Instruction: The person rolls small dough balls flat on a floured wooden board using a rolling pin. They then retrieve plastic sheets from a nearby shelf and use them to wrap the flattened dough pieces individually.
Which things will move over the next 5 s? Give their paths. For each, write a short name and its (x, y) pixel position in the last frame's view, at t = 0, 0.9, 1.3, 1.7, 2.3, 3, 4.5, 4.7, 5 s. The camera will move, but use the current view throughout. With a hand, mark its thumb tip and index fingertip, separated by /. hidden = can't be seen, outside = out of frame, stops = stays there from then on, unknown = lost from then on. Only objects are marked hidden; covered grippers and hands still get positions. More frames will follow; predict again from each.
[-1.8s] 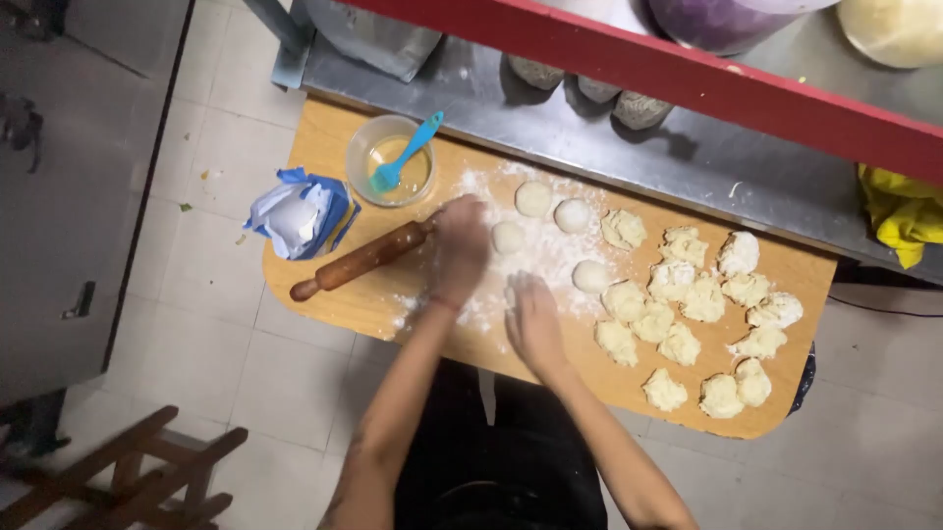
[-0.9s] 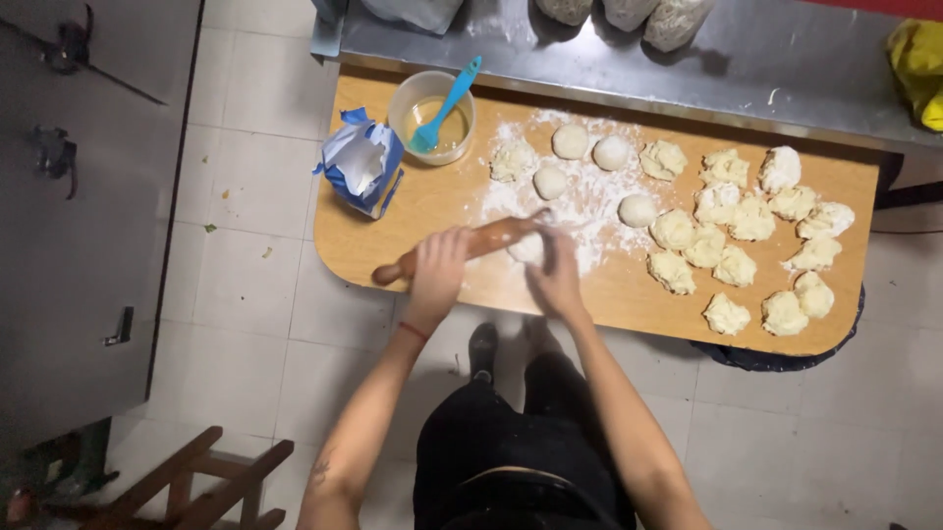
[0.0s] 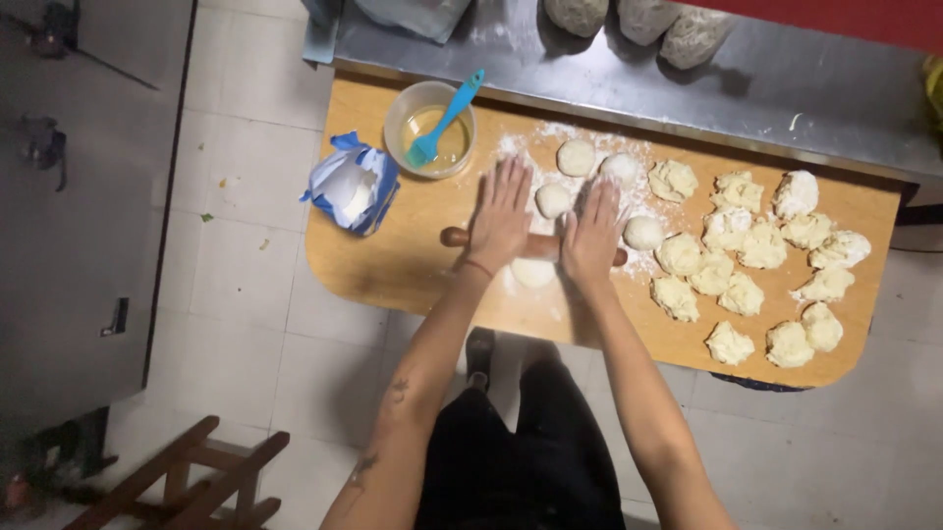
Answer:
wooden rolling pin: (535, 246) (533, 243) (536, 278) (523, 318) (538, 265) (534, 286) (604, 298) stops
small dough ball: (533, 265) (537, 248) (545, 255) (551, 256) (540, 254) (534, 261) (528, 271) (473, 243) (443, 237)
left hand: (535, 216)/(529, 170) (530, 239)/(511, 196) (536, 258)/(529, 224) (547, 276)/(553, 262) (512, 275)/(508, 238) (517, 325)/(506, 281) (530, 255)/(525, 244) (461, 242)/(454, 231) (421, 229)/(410, 223)
right hand: (564, 217)/(592, 187) (558, 228)/(595, 194) (569, 304)/(574, 275) (560, 339)/(571, 320) (567, 298)/(575, 264) (551, 324)/(578, 289) (561, 191)/(590, 162) (446, 93)/(464, 97) (477, 96)/(484, 103)

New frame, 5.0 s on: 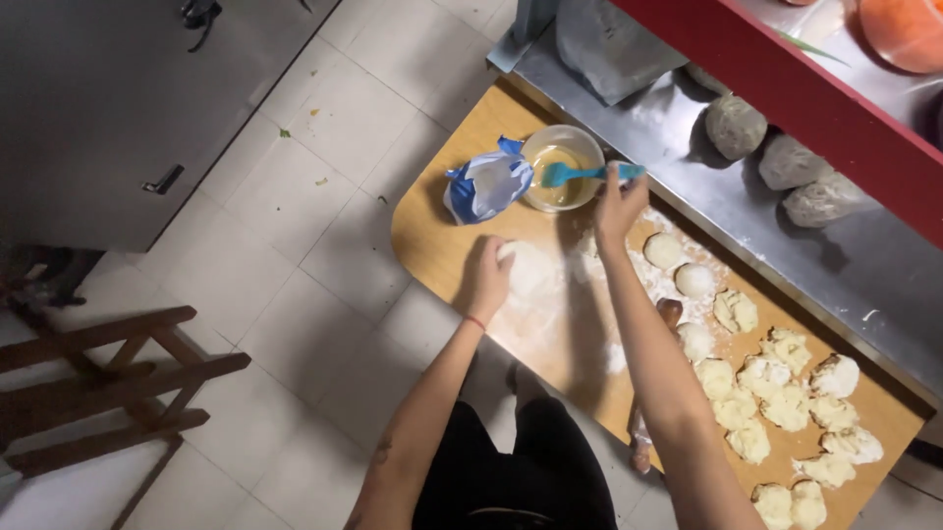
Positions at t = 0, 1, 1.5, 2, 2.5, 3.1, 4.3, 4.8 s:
wooden rolling pin: (648, 386) (648, 386) (648, 386) (662, 380) (657, 383) (639, 368) (614, 329) (606, 343)
blue silicone pastry brush: (592, 174) (622, 245) (592, 201) stops
small dough ball: (528, 266) (539, 258) (528, 274) (495, 237) stops
small dough ball: (629, 277) (629, 277) (629, 277) (629, 277) (594, 310) (587, 328) (591, 325) (591, 318)
left hand: (513, 251)/(506, 241) (524, 268)/(525, 253) (528, 272)/(525, 254) (571, 260)/(575, 262) (612, 323)/(620, 321) (590, 328)/(591, 301) (595, 311)/(614, 279) (561, 354)/(574, 320)
right hand: (619, 167)/(622, 176) (659, 240)/(662, 246) (624, 276)/(651, 264) (636, 416)/(675, 412) (640, 421)/(670, 416) (637, 407)/(667, 394) (621, 330)/(655, 311) (591, 361)/(629, 340)

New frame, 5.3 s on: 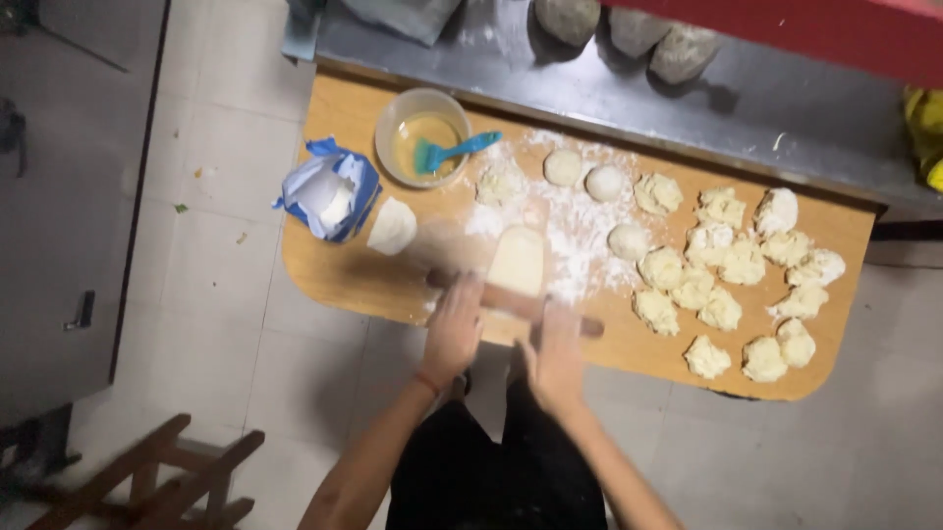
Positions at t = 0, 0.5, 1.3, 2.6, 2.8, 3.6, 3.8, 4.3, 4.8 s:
wooden rolling pin: (514, 302) (523, 288) (584, 303) (584, 303) (586, 299) (592, 288) (602, 297) (641, 306) (547, 294)
blue silicone pastry brush: (457, 150) (457, 150) (457, 150) (543, 209) (496, 156) (454, 158) stops
small dough ball: (516, 271) (525, 261) (521, 280) (481, 237) (481, 246) (386, 278) (375, 283) stops
small dough ball: (563, 166) (563, 166) (563, 166) (563, 166) (563, 166) (563, 166) (563, 166) (558, 170) (493, 263)
left hand: (482, 323)/(478, 284) (505, 288)/(501, 248) (529, 241)/(528, 237) (484, 264)/(485, 265) (470, 251)/(465, 239) (372, 286)/(365, 265) (423, 279)/(423, 272) (562, 199)/(573, 174) (514, 267)/(506, 236)
right hand: (518, 338)/(548, 303) (540, 293)/(563, 260) (575, 281)/(608, 262) (580, 196)/(570, 219) (518, 149)/(518, 148) (611, 315)/(646, 300) (605, 329)/(638, 312) (627, 344)/(658, 339) (559, 308)/(567, 277)

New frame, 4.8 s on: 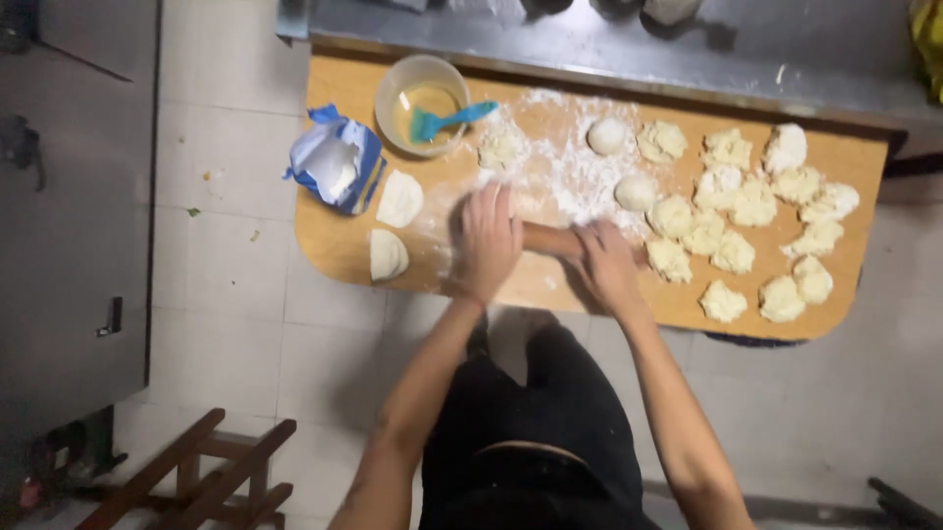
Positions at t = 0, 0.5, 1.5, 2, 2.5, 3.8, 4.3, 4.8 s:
wooden rolling pin: (554, 241) (533, 208) (534, 216) (530, 247) (533, 269) hidden (598, 227) (598, 227)
blue silicone pastry brush: (452, 119) (452, 119) (452, 119) (452, 119) (452, 119) (452, 119) (495, 115) (524, 158)
small dough ball: (498, 213) (524, 230) (525, 239) (524, 225) (525, 243) (460, 227) (464, 210) (467, 205)
left hand: (519, 217)/(508, 185) (520, 166)/(509, 122) (530, 197)/(513, 150) (512, 262)/(501, 222) (512, 313)/(508, 273) (472, 232)/(457, 224) (434, 216)/(430, 215) (451, 205)/(439, 201)
right hand: (568, 258)/(574, 225) (546, 178)/(568, 136) (546, 191)/(564, 149) (542, 258)/(562, 219) (556, 291)/(581, 245) (469, 154)/(493, 110) (510, 75)/(498, 96) (542, 126)/(533, 141)

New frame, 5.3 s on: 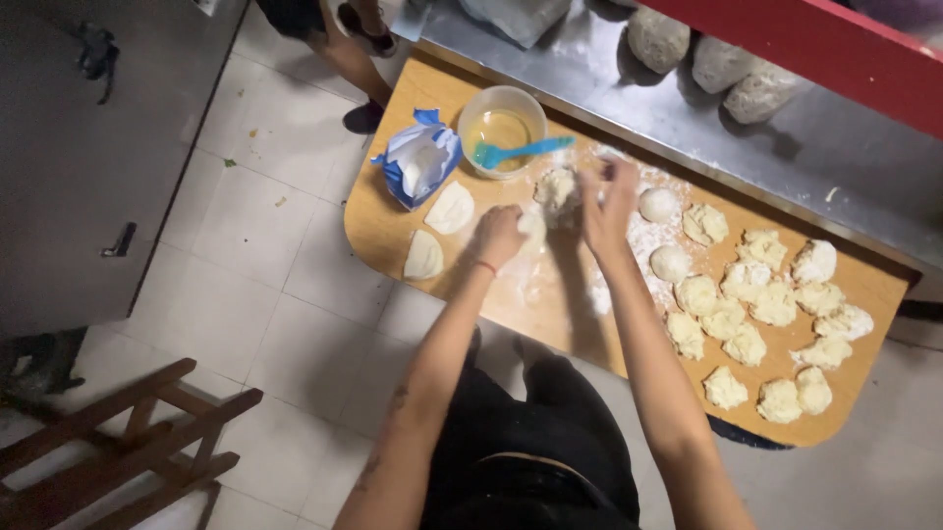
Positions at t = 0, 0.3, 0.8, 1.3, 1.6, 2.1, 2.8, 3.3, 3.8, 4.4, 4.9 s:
wooden rolling pin: (628, 287) (628, 287) (628, 287) (628, 287) (628, 287) (618, 287) (590, 261) (601, 258) (602, 273) (584, 319) (598, 306)
small dough ball: (528, 225) (502, 211) stops
small dough ball: (659, 205) (650, 207) (625, 219) (656, 218) (570, 276) (577, 281) (571, 281) (573, 287) (578, 288) (577, 285) (566, 297)
left hand: (529, 236)/(520, 219) (499, 213)/(493, 194) (523, 299)/(533, 280) (504, 300)/(517, 291) (550, 293)/(561, 280) (570, 290)/(583, 268) (601, 211)/(602, 174) (608, 210)/(603, 166) (596, 247)/(595, 207) (548, 349)/(562, 311) (554, 262)/(555, 239)
right hand: (582, 167)/(600, 155) (642, 231)/(672, 196) (615, 237)/(629, 214) (645, 232)/(664, 205) (561, 292)/(574, 259) (618, 312)/(646, 292) (607, 244)/(640, 219) (613, 227)/(648, 198) (605, 258)/(639, 226) (605, 354)/(616, 320) (600, 333)/(629, 317)

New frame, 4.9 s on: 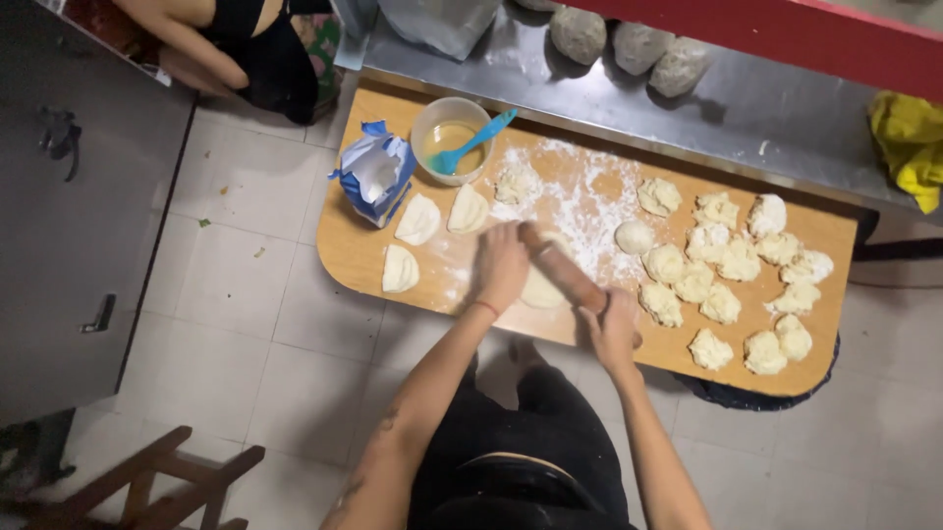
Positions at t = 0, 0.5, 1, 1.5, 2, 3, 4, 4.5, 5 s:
wooden rolling pin: (572, 280) (599, 266) stops
blue silicone pastry brush: (474, 141) (474, 141) (473, 140) (504, 109) (539, 199) (473, 153) (473, 153) (473, 153) hidden
small dough ball: (542, 280) (546, 277) (557, 266) (567, 275) (499, 250) (505, 252) (447, 258) (448, 271) (448, 271)
left hand: (524, 248)/(521, 225) (565, 246)/(564, 238) (547, 257)/(536, 261) (560, 281)/(566, 266) (466, 247)/(455, 242) (494, 259)/(477, 238) (449, 281)/(440, 266) (345, 386)/(348, 393) outside
right hand: (580, 309)/(605, 289) (577, 219)/(595, 213) (486, 117)/(490, 113) (516, 76)/(518, 79) (562, 172)/(562, 179) (542, 189)/(560, 188) (477, 314)/(449, 275) (556, 437)/(561, 411) outside

